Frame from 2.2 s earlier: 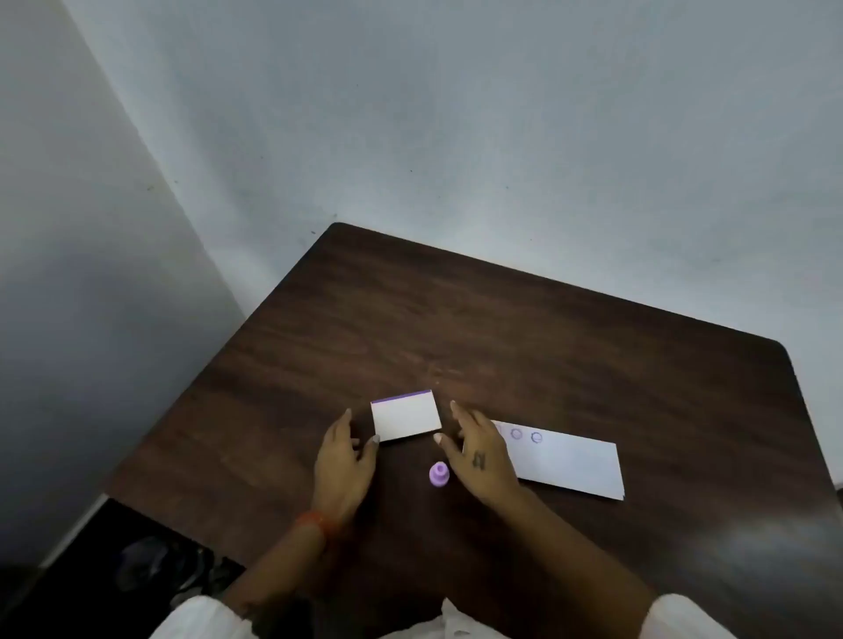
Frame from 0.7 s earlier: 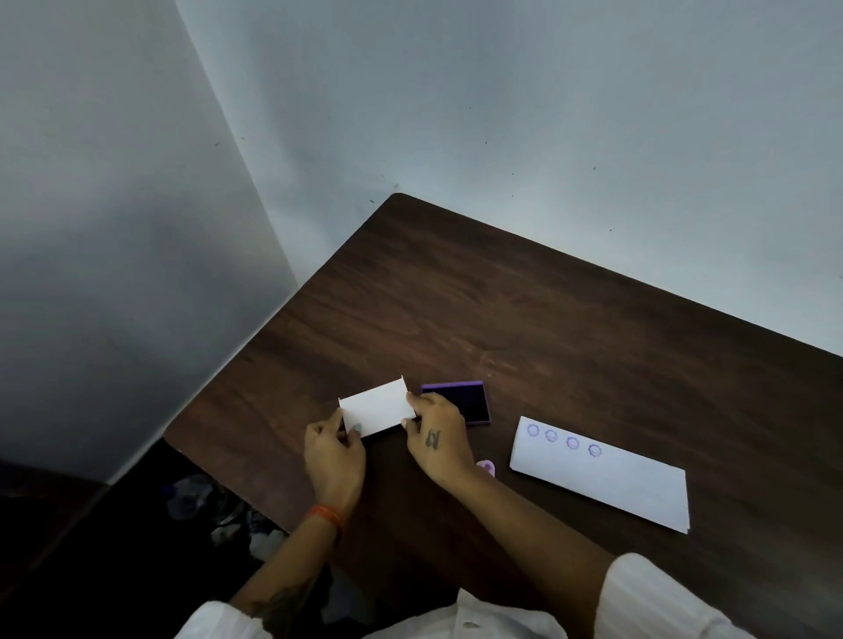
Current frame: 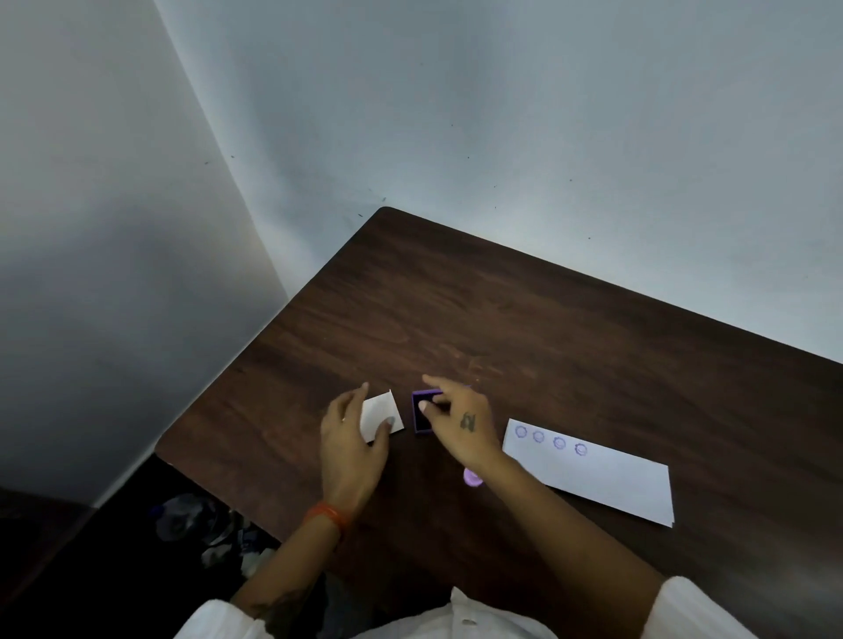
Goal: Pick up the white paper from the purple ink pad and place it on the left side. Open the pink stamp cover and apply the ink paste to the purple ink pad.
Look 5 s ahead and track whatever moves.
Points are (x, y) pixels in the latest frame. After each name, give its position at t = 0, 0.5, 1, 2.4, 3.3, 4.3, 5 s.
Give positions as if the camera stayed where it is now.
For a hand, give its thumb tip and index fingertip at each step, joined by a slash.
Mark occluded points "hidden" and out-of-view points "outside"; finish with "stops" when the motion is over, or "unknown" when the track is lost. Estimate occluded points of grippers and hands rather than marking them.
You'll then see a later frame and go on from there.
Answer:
small pink stamp: (477, 469) (477, 468) (476, 457) (509, 434) (503, 423) (442, 420) (451, 404)
left hand: (388, 419)/(365, 382) (479, 493)/(468, 430) (477, 476)/(476, 450) (477, 481)/(474, 459) (447, 431)/(423, 389) stops
right hand: (423, 402)/(424, 372) (465, 467)/(474, 437) (470, 458)/(467, 450) (516, 444)/(509, 427) (508, 427)/(503, 409) (448, 429)/(437, 400) (453, 405)/(447, 407)

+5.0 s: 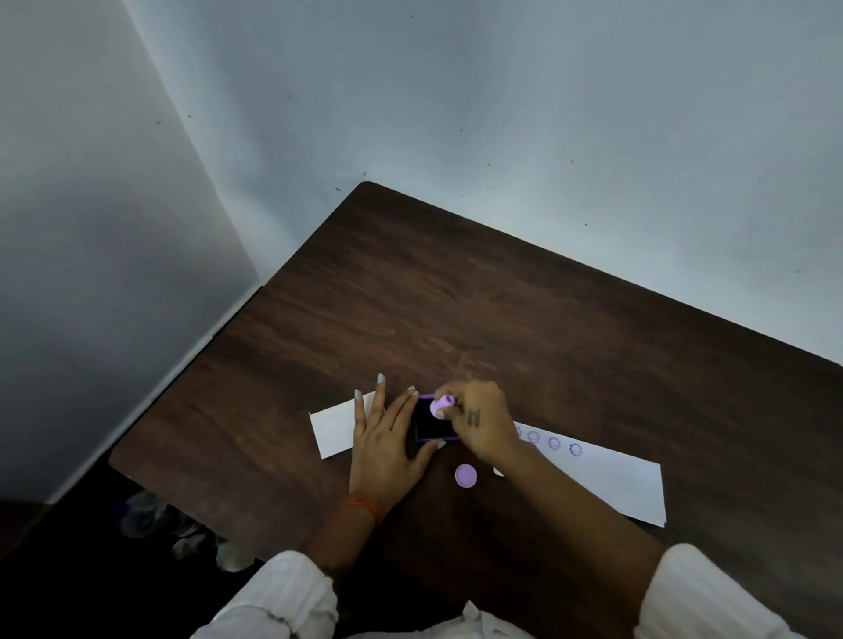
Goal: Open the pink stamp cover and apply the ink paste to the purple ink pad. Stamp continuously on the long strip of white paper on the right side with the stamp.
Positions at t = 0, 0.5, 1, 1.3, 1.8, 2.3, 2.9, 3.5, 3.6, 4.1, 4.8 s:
small pink stamp: (443, 404) (428, 413) (437, 407) (426, 430) (426, 430) (530, 429) (638, 468) (603, 453) (601, 451) (594, 454) (590, 454)
left hand: (441, 434)/(418, 392) (436, 434)/(418, 390) (440, 434)/(419, 392) (435, 434)/(416, 390) (436, 433)/(417, 392) (449, 439)/(419, 389) (564, 478)/(550, 419) (567, 473)/(563, 427) (565, 474)/(562, 430) stops
right hand: (445, 407)/(439, 409) (430, 435)/(423, 405) (443, 404)/(435, 397) (434, 433)/(419, 412) (431, 431)/(418, 407) (532, 433)/(526, 419) (642, 471)/(632, 456) (608, 457)/(603, 440) (604, 458)/(601, 436) (593, 470)/(595, 438) (590, 467)/(589, 439)

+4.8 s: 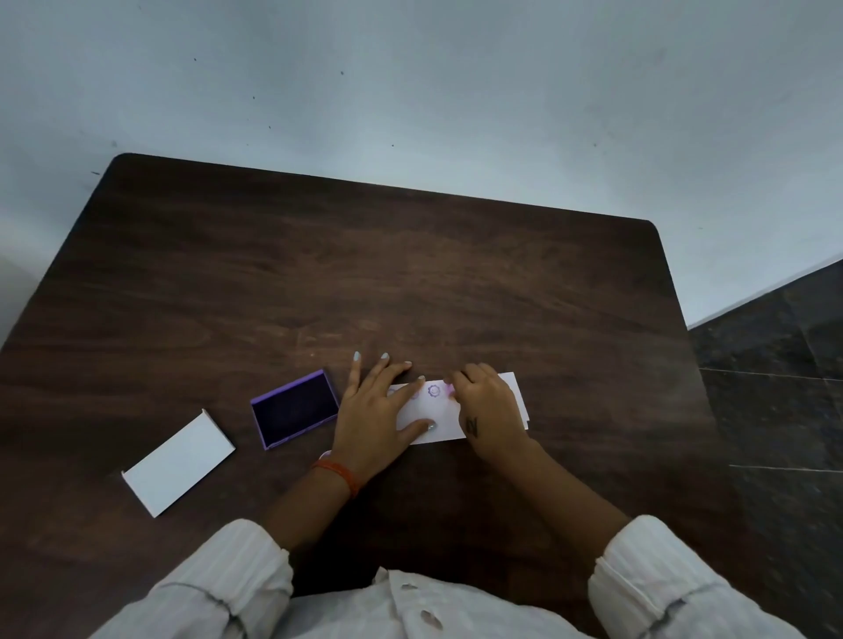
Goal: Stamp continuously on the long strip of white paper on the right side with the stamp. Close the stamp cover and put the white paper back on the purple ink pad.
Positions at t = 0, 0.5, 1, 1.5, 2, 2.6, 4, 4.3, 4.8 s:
small pink stamp: (450, 389) (451, 389) (466, 380) (480, 415) (421, 459) (396, 459) (350, 471) (351, 467) (347, 451)
round pink stamp cap: (325, 455) (325, 455) (325, 455) (325, 455) (325, 455) (330, 466) (335, 477) (337, 472) (336, 457)
left hand: (432, 418)/(419, 380) (433, 417)/(420, 379) (434, 417)/(419, 375) (410, 413)/(391, 360) (345, 483)/(318, 434) (340, 478)/(329, 451) (346, 490)/(338, 461) (346, 487)/(340, 459) (345, 468)/(339, 446)
right hand: (452, 402)/(447, 374) (462, 405)/(452, 381) (466, 378)/(460, 372) (482, 419)/(475, 408) (426, 467)/(415, 452) (396, 463)/(387, 449) (339, 476)/(339, 460) (339, 476)/(344, 452) (354, 460)/(360, 435)

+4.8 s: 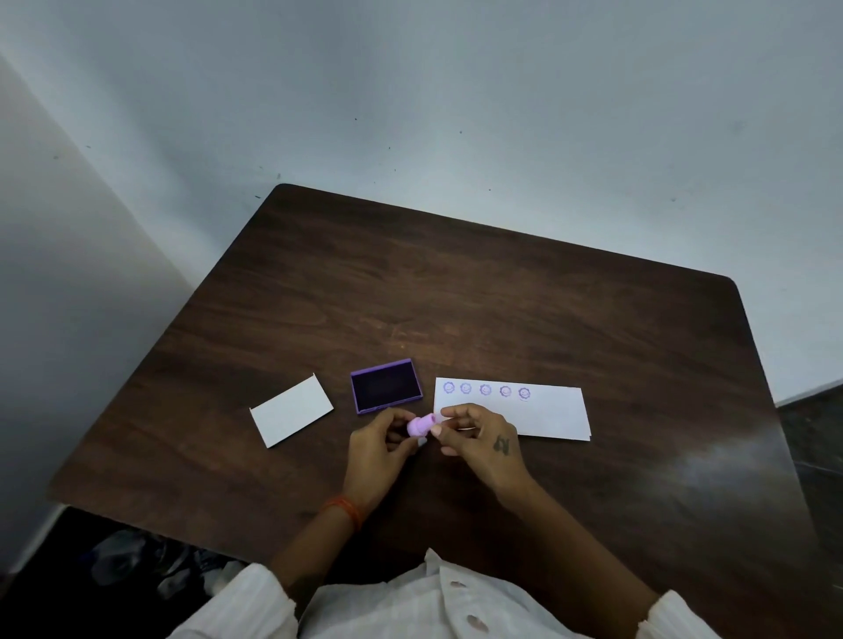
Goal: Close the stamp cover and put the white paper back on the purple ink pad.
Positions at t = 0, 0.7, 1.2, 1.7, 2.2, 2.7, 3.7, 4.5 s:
white rectangular paper cover: (291, 411) (291, 411) (291, 411) (291, 409) (337, 365) (391, 391) (385, 387) (384, 386)
left hand: (422, 438)/(419, 418) (414, 449)/(402, 409) (287, 435)/(229, 401) (284, 434)/(255, 401) (323, 394)/(304, 353) (377, 418)/(357, 376) (373, 411)/(347, 368) (375, 406)/(349, 365)
right hand: (433, 427)/(439, 411) (429, 414)/(434, 396) (323, 408)/(316, 359) (321, 405)/(303, 364) (366, 375)/(364, 331) (416, 387)/(420, 357) (411, 384)/(417, 356) (406, 379)/(413, 354)

